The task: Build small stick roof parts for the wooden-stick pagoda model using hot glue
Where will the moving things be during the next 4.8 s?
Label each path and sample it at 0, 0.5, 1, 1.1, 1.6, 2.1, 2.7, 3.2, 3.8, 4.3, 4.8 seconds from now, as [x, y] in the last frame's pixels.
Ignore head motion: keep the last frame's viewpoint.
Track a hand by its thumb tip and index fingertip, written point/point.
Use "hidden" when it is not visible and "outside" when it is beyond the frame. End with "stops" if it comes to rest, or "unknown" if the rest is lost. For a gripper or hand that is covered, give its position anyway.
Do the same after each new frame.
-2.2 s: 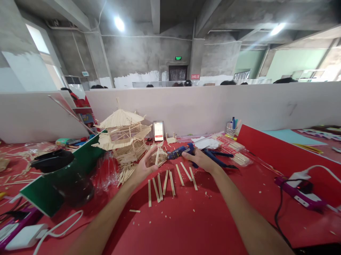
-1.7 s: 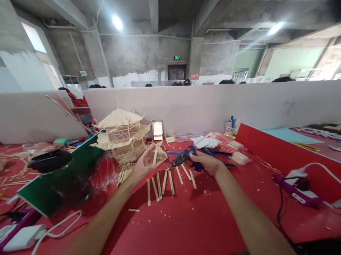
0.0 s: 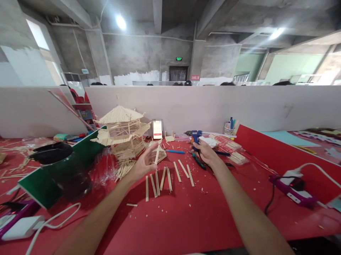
blue hot glue gun: [195, 135] [189, 142] [183, 148] [181, 150] [180, 152] [180, 152] [180, 152] hidden hidden hidden hidden
wooden stick strip: [157, 154] [157, 155] [158, 155] [158, 155] [158, 156] [159, 157] [163, 161] [167, 164] [167, 163] [167, 162] [169, 152]
wooden stick strip: [177, 171] [177, 171] [177, 171] [177, 171] [177, 171] [178, 176] [174, 157] [170, 160] [169, 162] [169, 160] [170, 153]
left hand: [157, 165]/[159, 143] [158, 165]/[160, 143] [157, 165]/[160, 144] [158, 165]/[160, 144] [158, 167]/[161, 144] [159, 168]/[161, 145] [167, 173]/[163, 146] [170, 179]/[167, 149] unknown
right hand: [191, 144]/[193, 141] [188, 150]/[190, 150] [184, 156]/[186, 159] [184, 158]/[186, 160] [178, 162]/[179, 158] [175, 174]/[175, 165] [171, 152]/[173, 146] [166, 156]/[168, 155] [164, 158]/[166, 156] [167, 155]/[165, 153] [170, 151]/[168, 147]

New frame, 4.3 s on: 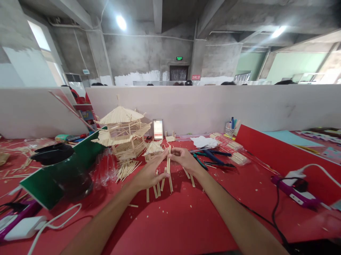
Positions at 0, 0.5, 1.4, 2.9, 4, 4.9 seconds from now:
wooden stick strip: [168, 162] [169, 153] [171, 155] [165, 153] [167, 156] [171, 157]
wooden stick strip: [169, 161] [171, 154] [172, 156] [166, 155] [169, 157] [171, 158]
left hand: [170, 175]/[169, 150] [166, 168]/[170, 152] [164, 161]/[167, 158] [160, 157]/[161, 153] [160, 159]/[162, 157] [162, 161]/[164, 158]
right hand: [167, 156]/[166, 154] [170, 152]/[168, 148] [171, 158]/[173, 153] [170, 150]/[170, 148] [170, 157]/[170, 154] [170, 163]/[172, 158]

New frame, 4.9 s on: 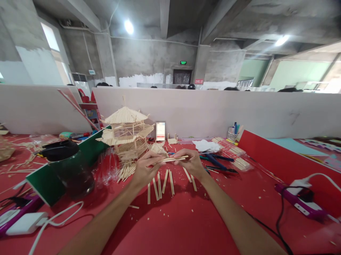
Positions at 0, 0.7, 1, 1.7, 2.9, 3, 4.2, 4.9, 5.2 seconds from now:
wooden stick strip: [174, 159] [173, 158] [174, 156] [171, 157] [170, 158] [170, 158] [169, 157] [174, 152] [180, 151]
wooden stick strip: [175, 160] [174, 159] [174, 158] [172, 159] [171, 160] [170, 160] [169, 158] [174, 154] [181, 152]
left hand: [165, 162]/[167, 159] [166, 163]/[168, 160] [167, 163]/[169, 161] [170, 165]/[172, 157] [165, 163]/[168, 161] [165, 162]/[168, 161] [165, 161]/[167, 159] [158, 153]/[159, 151] [155, 153]/[152, 152]
right hand: [174, 164]/[176, 160] [176, 163]/[177, 159] [176, 161]/[177, 158] [171, 155]/[173, 155] [173, 160]/[175, 159] [173, 160]/[174, 159] [169, 161]/[170, 156] [176, 153]/[178, 144] [183, 147]/[185, 137]

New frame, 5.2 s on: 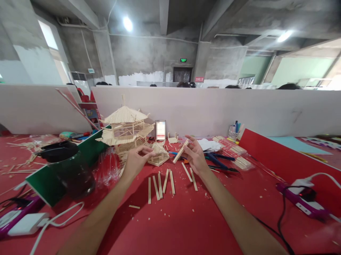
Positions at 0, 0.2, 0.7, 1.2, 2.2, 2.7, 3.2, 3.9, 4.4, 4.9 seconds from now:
wooden stick strip: [180, 152] [186, 155] [182, 172] [180, 173] [182, 168] [184, 181] stops
wooden stick strip: [181, 152] [187, 155] [182, 173] [181, 174] [183, 168] [185, 181] stops
left hand: [155, 153]/[153, 152] [143, 152]/[145, 153] [168, 166]/[171, 160] [160, 154]/[160, 156] [167, 170]/[167, 172] [166, 185]/[173, 188] [164, 181]/[169, 182] [130, 161]/[130, 163] [131, 159]/[128, 162] [154, 161]/[151, 165]
right hand: [184, 146]/[186, 136] [183, 146]/[183, 137] [172, 167]/[161, 159] [171, 168]/[162, 154] [175, 158]/[177, 156] [180, 169]/[173, 166] [176, 172]/[171, 173] [173, 181]/[171, 180] [179, 167]/[174, 165] [183, 154]/[179, 152]

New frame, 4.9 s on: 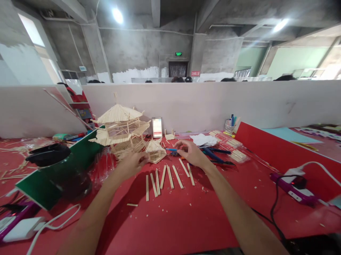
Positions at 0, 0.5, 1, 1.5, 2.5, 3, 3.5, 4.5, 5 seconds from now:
wooden stick strip: [177, 177] [177, 177] [177, 177] [177, 177] [177, 177] [182, 171] [178, 161] [167, 161] [170, 161]
wooden stick strip: [178, 177] [178, 177] [178, 177] [178, 177] [178, 177] [183, 171] [179, 161] [167, 161] [170, 162]
left hand: [150, 160]/[147, 164] [181, 170]/[179, 172] [183, 148]/[180, 151] [189, 155]/[183, 150] [131, 153]/[131, 156] [115, 156]/[117, 156] unknown
right hand: [178, 151]/[175, 149] [178, 147]/[176, 146] [178, 146]/[176, 144] [183, 141]/[182, 139] [179, 145]/[179, 147] [181, 169]/[185, 172] [175, 158]/[179, 158] [167, 163]/[168, 162] [168, 161]/[168, 163]

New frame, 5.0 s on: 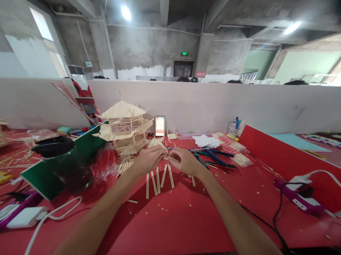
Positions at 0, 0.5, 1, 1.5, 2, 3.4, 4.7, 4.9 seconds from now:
wooden stick strip: [173, 159] [181, 165] [180, 177] stops
wooden stick strip: [173, 160] [182, 165] [181, 177] stops
wooden stick strip: [154, 183] [154, 183] [154, 183] [154, 183] [154, 183] [156, 183] [164, 155] [164, 156]
wooden stick strip: hidden hidden hidden hidden hidden [184, 168] [170, 149] hidden
left hand: [164, 155]/[165, 157] [151, 148]/[151, 149] [139, 160]/[140, 164] [145, 164]/[147, 164] [152, 172]/[158, 173] [151, 178]/[154, 181] [165, 155]/[161, 149] [164, 154]/[161, 149]
right hand: [169, 160]/[170, 161] [175, 159]/[176, 159] [178, 169]/[175, 165] [175, 168]/[173, 164] [171, 173]/[166, 176] [186, 171]/[188, 173] [175, 156]/[172, 150] [182, 160]/[179, 156]

